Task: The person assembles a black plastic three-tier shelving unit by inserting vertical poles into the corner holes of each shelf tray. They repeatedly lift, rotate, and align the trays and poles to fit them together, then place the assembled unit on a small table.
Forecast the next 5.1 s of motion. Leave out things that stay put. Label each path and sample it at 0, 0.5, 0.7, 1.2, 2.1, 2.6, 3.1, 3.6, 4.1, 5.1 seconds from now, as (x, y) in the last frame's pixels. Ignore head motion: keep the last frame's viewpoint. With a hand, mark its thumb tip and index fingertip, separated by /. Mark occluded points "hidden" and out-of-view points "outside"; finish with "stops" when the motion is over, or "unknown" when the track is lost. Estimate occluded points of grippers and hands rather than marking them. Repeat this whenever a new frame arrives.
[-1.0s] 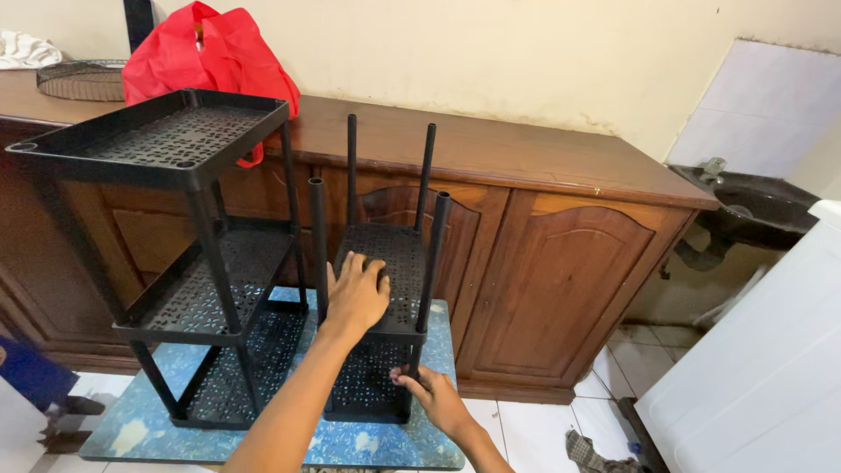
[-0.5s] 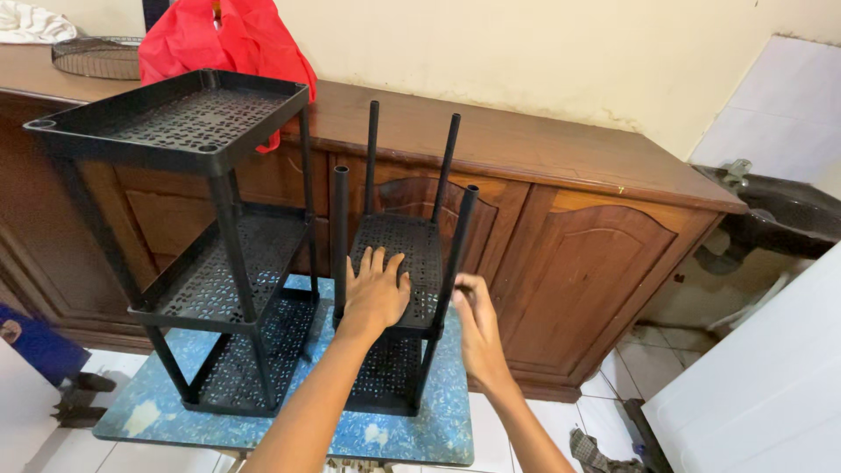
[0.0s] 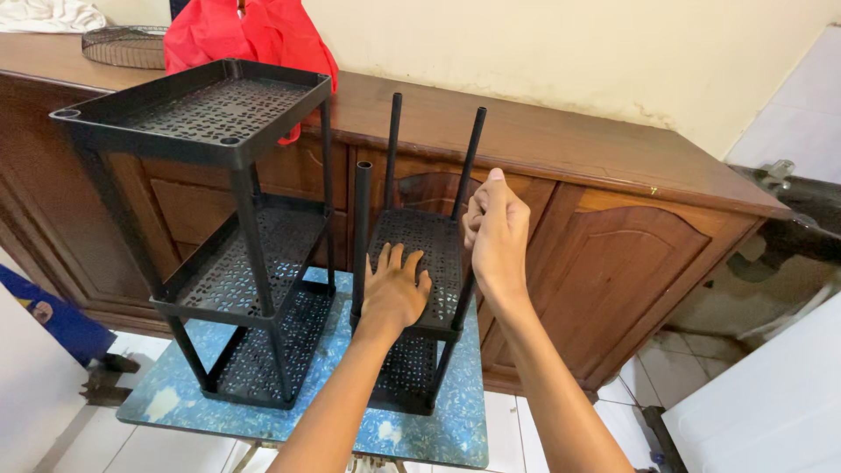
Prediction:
left hand: (426, 272)/(417, 250) (426, 271)/(416, 248) (425, 273)/(416, 249) (425, 275)/(416, 251) (425, 274)/(415, 252) (424, 273)/(415, 253) (426, 271)/(431, 254) (377, 157)/(380, 160) (378, 143)/(378, 201) (371, 186)/(380, 221)
right hand: (501, 170)/(487, 212) (500, 151)/(486, 192) (540, 49)/(493, 88) (435, 109)/(458, 108) (469, 93)/(451, 117) (494, 186)/(481, 211) (489, 194)/(482, 224) (495, 196)/(486, 224) (493, 195)/(486, 230) (490, 203)/(480, 231)

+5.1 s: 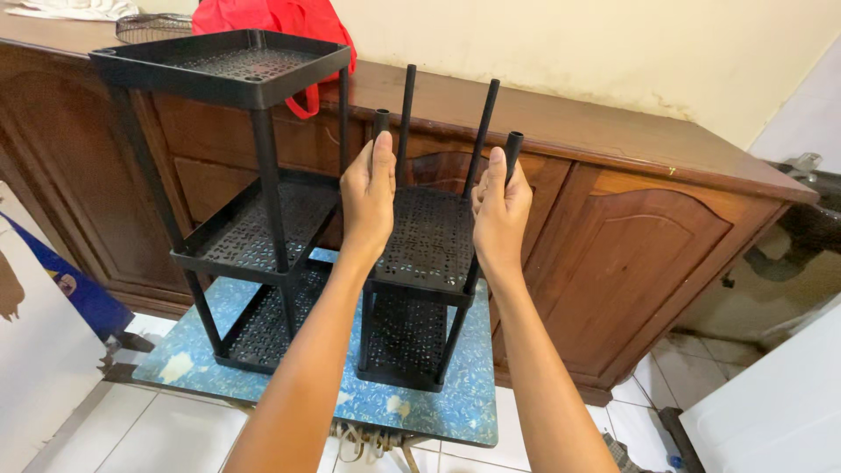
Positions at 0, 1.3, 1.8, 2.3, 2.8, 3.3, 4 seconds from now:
partly assembled black two-tier rack with four upright poles: (422, 254) (430, 247) (429, 251) (473, 275) (447, 268) stops
left hand: (382, 138)/(390, 176) (455, 220)/(450, 216) (490, 260)/(477, 256) (454, 250)/(450, 275) (388, 224)/(362, 218) (443, 193)/(445, 171) (444, 214)/(421, 190)
right hand: (497, 156)/(487, 186) (500, 171)/(489, 191) (481, 176)/(478, 197) (489, 239)/(486, 243) (480, 268)/(479, 246) (469, 262)/(483, 233) (473, 253)/(485, 234)

